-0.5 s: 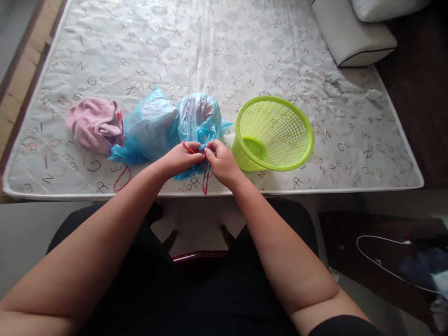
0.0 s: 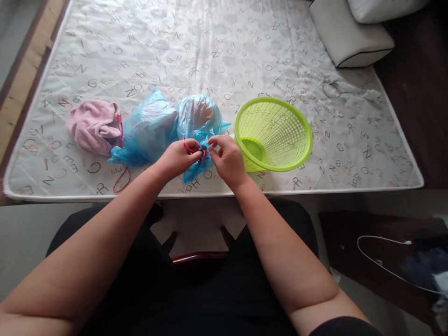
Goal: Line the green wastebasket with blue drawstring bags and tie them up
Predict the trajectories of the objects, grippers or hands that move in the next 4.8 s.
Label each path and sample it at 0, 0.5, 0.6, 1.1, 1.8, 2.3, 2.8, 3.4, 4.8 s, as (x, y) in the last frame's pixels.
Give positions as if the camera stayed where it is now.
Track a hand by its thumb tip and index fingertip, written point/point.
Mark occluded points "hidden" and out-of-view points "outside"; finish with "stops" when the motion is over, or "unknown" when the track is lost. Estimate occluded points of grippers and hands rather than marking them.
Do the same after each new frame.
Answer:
left hand: (201, 154)/(198, 157) (203, 158)/(203, 157) (202, 154)/(201, 155) (208, 152)/(205, 153) (206, 155)/(200, 157) (209, 154)/(205, 156) (204, 172)/(203, 176) (191, 192)/(190, 194) (211, 168)/(210, 170)
right hand: (209, 147)/(206, 146) (206, 151)/(207, 154) (208, 150)/(210, 153) (208, 145)/(210, 149) (209, 149)/(213, 151) (211, 147)/(215, 148) (218, 149)/(216, 151) (226, 125)/(216, 140) (237, 126)/(220, 136)

